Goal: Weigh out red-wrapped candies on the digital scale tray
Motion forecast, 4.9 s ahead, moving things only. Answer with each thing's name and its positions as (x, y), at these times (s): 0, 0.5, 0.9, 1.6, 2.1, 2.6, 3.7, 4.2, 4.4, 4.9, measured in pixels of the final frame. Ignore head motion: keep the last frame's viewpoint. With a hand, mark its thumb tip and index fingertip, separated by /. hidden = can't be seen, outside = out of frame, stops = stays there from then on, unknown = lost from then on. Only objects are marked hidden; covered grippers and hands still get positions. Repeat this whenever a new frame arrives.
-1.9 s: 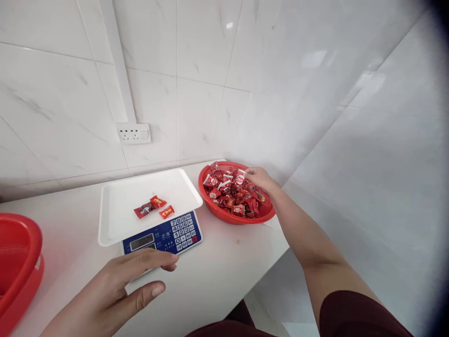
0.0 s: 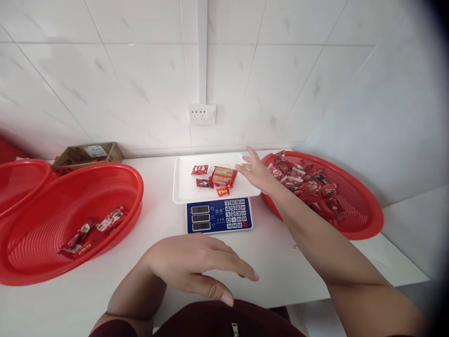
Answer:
small orange-red candy: (222, 191) (222, 191) (222, 191) (222, 191) (224, 191) (222, 189) (306, 193) hidden hidden hidden
left hand: (236, 312)/(264, 285) outside outside unknown
right hand: (237, 166)/(246, 147) (268, 216)/(265, 213) (259, 217)/(256, 216) (236, 198)/(230, 197) (225, 188)/(218, 187) (222, 191)/(221, 190) (312, 198)/(310, 189) (300, 194)/(300, 180) (256, 192)/(256, 180) (234, 177)/(229, 171)

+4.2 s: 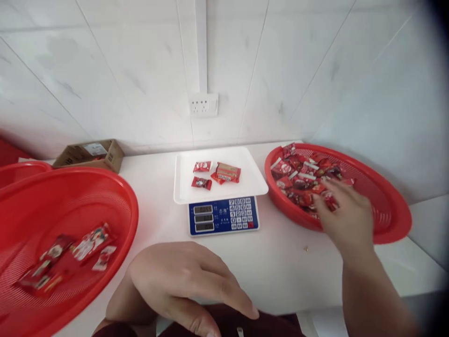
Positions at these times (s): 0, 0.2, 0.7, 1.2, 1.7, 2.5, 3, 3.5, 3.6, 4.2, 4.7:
red and white candy packet: (202, 167) (202, 167) (202, 167) (202, 167) (209, 166) (114, 237) (114, 237) (114, 237) (114, 237) (114, 237) hidden
dark red candy packet: (201, 183) (201, 183) (201, 183) (207, 182) (210, 184) (210, 184) (214, 185) (141, 195) (120, 205) (120, 205) hidden
red and gold snack packet: (227, 172) (227, 172) (227, 170) (222, 172) (224, 173) (224, 173) (224, 173) (224, 173) (224, 173) (130, 168) (115, 209)
left hand: outside/(268, 320) (220, 220)/(226, 200) (212, 200)/(213, 187) (212, 198)/(214, 187) (202, 173)/(209, 160) (144, 195)/(132, 187) (211, 188)/(210, 184) (179, 170)/(169, 163) (211, 171)/(202, 164) (143, 151)/(137, 146) (220, 177)/(226, 175)
right hand: (313, 193)/(314, 177) (263, 191)/(262, 177) (239, 174)/(233, 167) (232, 179)/(228, 174) (218, 268)/(211, 271) (223, 265)/(214, 267) (222, 262)/(212, 262) (221, 268)/(211, 268) (220, 268)/(211, 268) (222, 263)/(211, 263) (221, 258)/(212, 255)

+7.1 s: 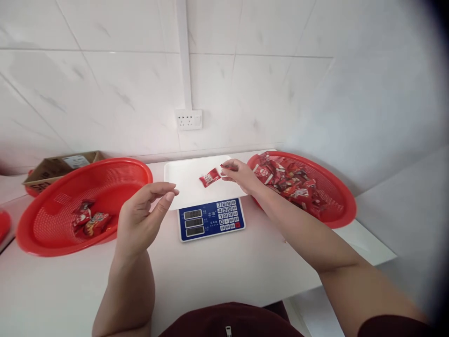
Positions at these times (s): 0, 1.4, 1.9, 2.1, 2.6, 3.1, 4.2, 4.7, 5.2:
oblong red candy with white label: (210, 177) (196, 180) stops
long white wrapped candy: hidden hidden hidden hidden hidden hidden hidden (282, 183) (251, 169)
right hand: (222, 170)/(224, 166) (275, 190)/(274, 188) (287, 172)/(282, 174) (284, 180)/(279, 178) (275, 173)/(272, 173) (266, 175)/(269, 167) (285, 173)/(279, 167) (286, 188)/(282, 181) (253, 172)/(249, 167)

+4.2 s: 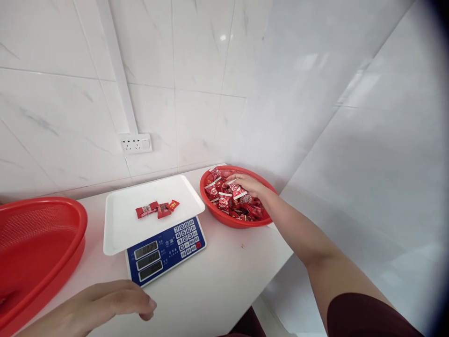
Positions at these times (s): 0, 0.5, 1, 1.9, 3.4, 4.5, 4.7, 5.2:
long white wrapped candy: hidden (233, 194) (205, 187) (163, 196) stops
red candy packet with gold lettering: hidden hidden hidden hidden hidden (150, 221) (140, 227) (140, 227)
bunch of red and white candy packets: hidden hidden hidden hidden (239, 193) (163, 195) (171, 191) (228, 280)
right hand: (231, 186)/(226, 181) (235, 199)/(232, 193) (204, 190)/(201, 186) (217, 194)/(216, 182) (231, 180)/(232, 180) (159, 181)/(160, 182) (166, 179)/(168, 181) (210, 269)/(204, 272)

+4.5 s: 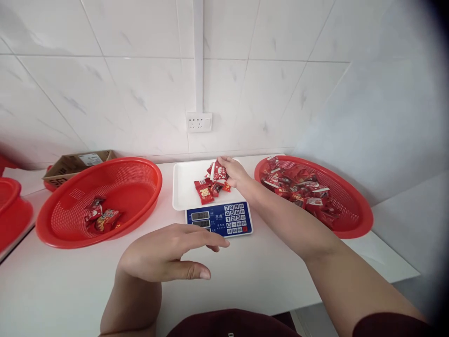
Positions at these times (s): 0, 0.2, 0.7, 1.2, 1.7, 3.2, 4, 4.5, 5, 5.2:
oblong red candy with white label: (204, 182) (204, 182) (204, 182) (204, 182) (204, 182) hidden hidden (209, 179) (217, 184) (217, 184)
small dark red candy packet: (215, 189) (215, 189) (215, 189) (215, 189) (215, 189) (227, 189) (230, 192) stops
bunch of red and white candy packets: (219, 171) (228, 170) (279, 270) (247, 261) (240, 239) (244, 258) stops
left hand: (209, 277)/(229, 248) (205, 278)/(227, 248) outside (261, 295)/(254, 255) (239, 248)/(235, 234) (222, 195)/(227, 188) (225, 188)/(222, 183) (206, 184)/(208, 176) (220, 177)/(221, 170) (213, 177)/(220, 172)
right hand: (217, 157)/(219, 159) (225, 156)/(227, 159) (260, 252)/(251, 253) (250, 234)/(246, 237) (243, 244)/(241, 228) (246, 255)/(237, 240) (245, 253)/(236, 240) (244, 254)/(235, 241) stops

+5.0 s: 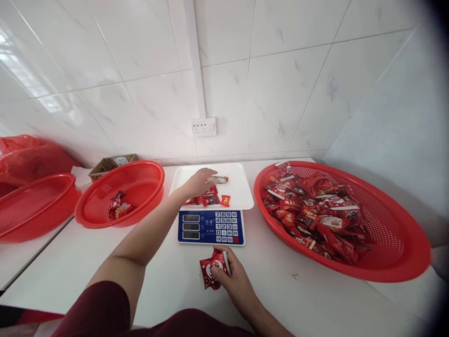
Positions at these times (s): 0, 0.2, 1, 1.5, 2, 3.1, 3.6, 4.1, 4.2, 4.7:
long white wrapped candy: (219, 180) (219, 180) (210, 182) stops
red candy packet with gold lettering: (192, 200) (192, 200) (192, 200) (192, 200) (199, 195) (181, 194) (190, 189) stops
bunch of red and white candy packets: (214, 269) (214, 268) (211, 271) (211, 271) (209, 276) (211, 269) (219, 259) (237, 252) (262, 236) (295, 191)
left hand: (213, 182)/(217, 175) (208, 182)/(217, 177) (220, 202)/(221, 182) (232, 203)/(233, 192) (210, 200)/(210, 182) (180, 198)/(186, 186) (207, 211)/(209, 200) (220, 272)/(231, 257) (221, 271)/(231, 260) (220, 265)/(228, 260)
right hand: (211, 264)/(213, 249) (212, 262)/(214, 249) (208, 269)/(211, 252) (207, 270)/(211, 252) (205, 273)/(208, 255) (207, 267)/(210, 251) (215, 260)/(221, 238) (234, 252)/(239, 238) (259, 233)/(264, 226) (286, 202)/(287, 183)

